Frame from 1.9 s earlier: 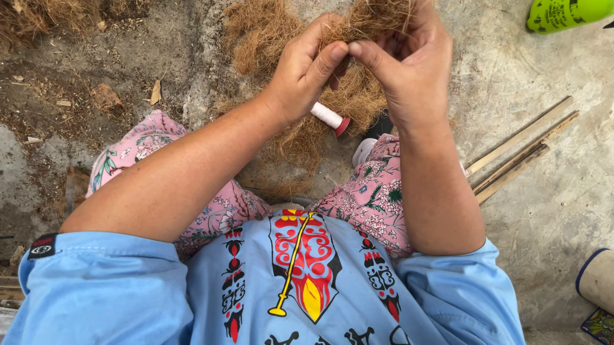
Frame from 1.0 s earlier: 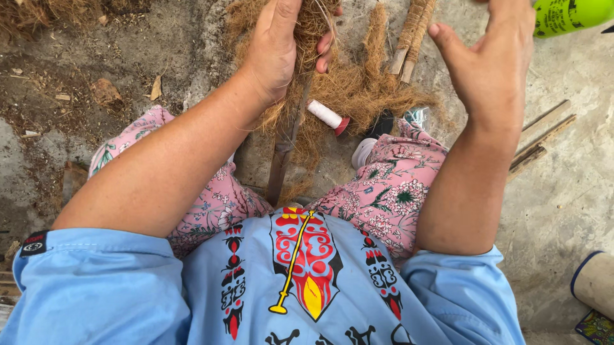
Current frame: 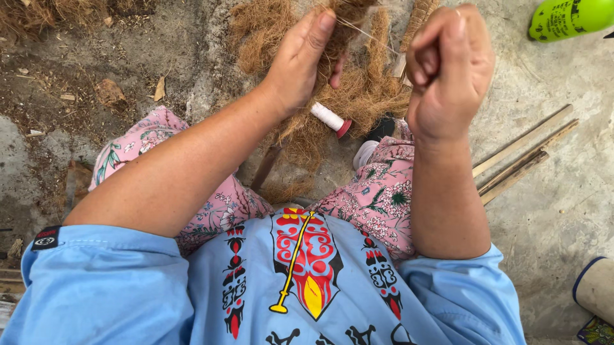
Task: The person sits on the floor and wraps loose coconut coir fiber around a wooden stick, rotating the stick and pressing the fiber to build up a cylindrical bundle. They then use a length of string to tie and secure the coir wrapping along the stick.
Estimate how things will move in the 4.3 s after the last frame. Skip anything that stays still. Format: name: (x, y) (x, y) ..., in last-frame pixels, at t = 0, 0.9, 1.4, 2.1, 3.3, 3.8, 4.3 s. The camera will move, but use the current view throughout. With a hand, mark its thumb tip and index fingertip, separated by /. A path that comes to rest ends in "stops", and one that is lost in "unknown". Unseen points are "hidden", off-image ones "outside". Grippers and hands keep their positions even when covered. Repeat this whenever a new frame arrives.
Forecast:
coir-wrapped wooden stick: (329, 50) (314, 56) (340, 62) (347, 63) (365, 74) (352, 42) (341, 53)
length of white string: (372, 36) (353, 25) (374, 32) (365, 22) (376, 52) (363, 55) (365, 31)
left hand: (323, 15)/(349, 29) outside/(345, 19) (346, 107)/(345, 107) (332, 59)/(366, 83) (351, 48)/(368, 92) (344, 48)/(356, 36) (337, 26)/(360, 14)
right hand: (456, 24)/(419, 56) (376, 41)/(406, 78) (346, 54)/(346, 36) (365, 41)/(360, 26) (371, 85)/(363, 35) (354, 40)/(378, 22) (377, 44)/(385, 69)

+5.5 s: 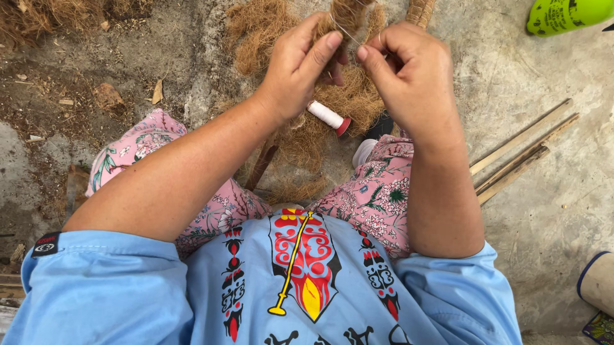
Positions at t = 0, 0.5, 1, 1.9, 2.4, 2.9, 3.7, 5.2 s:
coir-wrapped wooden stick: (336, 43) (340, 41) (336, 34) (355, 53) (335, 38) (340, 46) (354, 47) (348, 65)
length of white string: (349, 35) (358, 27) (357, 27) (381, 29) (371, 38) (354, 32) (378, 13) (377, 37)
left hand: (337, 37)/(347, 34) (339, 30)/(352, 29) (343, 35)/(346, 27) (355, 67)/(362, 35) (346, 43)/(345, 19) (336, 37)/(351, 24) (342, 50)/(362, 47) (296, 87)/(316, 83)
right hand: (367, 53)/(376, 58) (373, 38)/(381, 50) (373, 48)/(377, 52) (363, 53)/(385, 14) (399, 35)/(409, 23) (371, 48)/(376, 48) (367, 41)/(386, 10) (378, 62)/(382, 30)

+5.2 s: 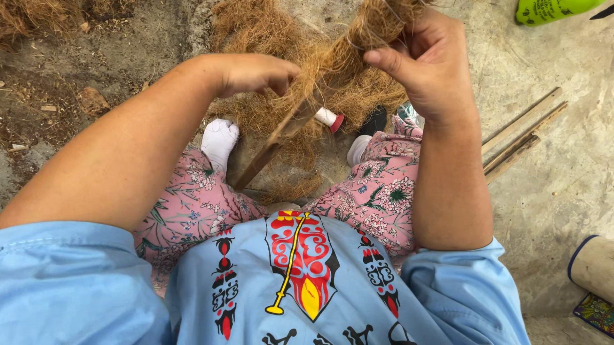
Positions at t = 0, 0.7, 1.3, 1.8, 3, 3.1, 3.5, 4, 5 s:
coir-wrapped wooden stick: (341, 63) (353, 45) (350, 43) (345, 41) (337, 38) (336, 37) (328, 31) (325, 36) (309, 31)
length of white string: (369, 34) (381, 19) (364, 18) (356, 16) (351, 9) (349, 9) (340, 11) (344, 27) (350, 23)
tuft of loose coir fiber: (280, 96) (313, 61) (324, 67) (342, 70) (335, 42) (335, 41) (326, 34) (320, 38) hidden
left hand: (287, 85)/(307, 80) (310, 45)/(314, 47) (313, 44)/(329, 12) (341, 41)/(318, 32) (343, 62)/outside (343, 62)/outside (337, 49)/outside (333, 48)/(340, 4) (330, 34)/(328, 2)
right hand: (371, 60)/(374, 26) (368, 52)/(382, 33) (364, 31)/(374, 6) (353, 31)/(365, 9) (352, 22)/outside (351, 22)/outside (344, 24)/(361, 13) (345, 39)/(360, 23) (384, 29)/(389, 21)

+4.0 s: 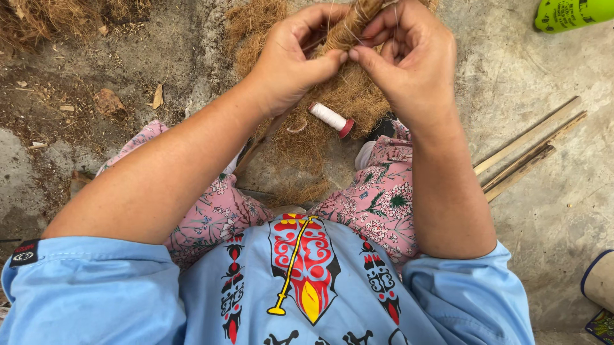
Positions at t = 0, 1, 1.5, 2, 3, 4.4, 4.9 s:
coir-wrapped wooden stick: (336, 44) (320, 38) (327, 43) (326, 38) (355, 57) (355, 69) (362, 67)
length of white string: (355, 36) (360, 34) (350, 41) (355, 44) (372, 39) (369, 43) (380, 49)
left hand: (344, 56)/(352, 13) (341, 42)/(340, 9) (336, 60)/(344, 8) (345, 52)/(347, 7) (352, 74)/(364, 38) (346, 77)/(356, 87) (345, 67)/(371, 41)
right hand: (355, 48)/(371, 33) (395, 41)/(399, 32) (352, 64)/(367, 57) (358, 69)/(370, 67) (363, 58)/(382, 9) (368, 93)/(365, 34) (362, 97)/(367, 37)

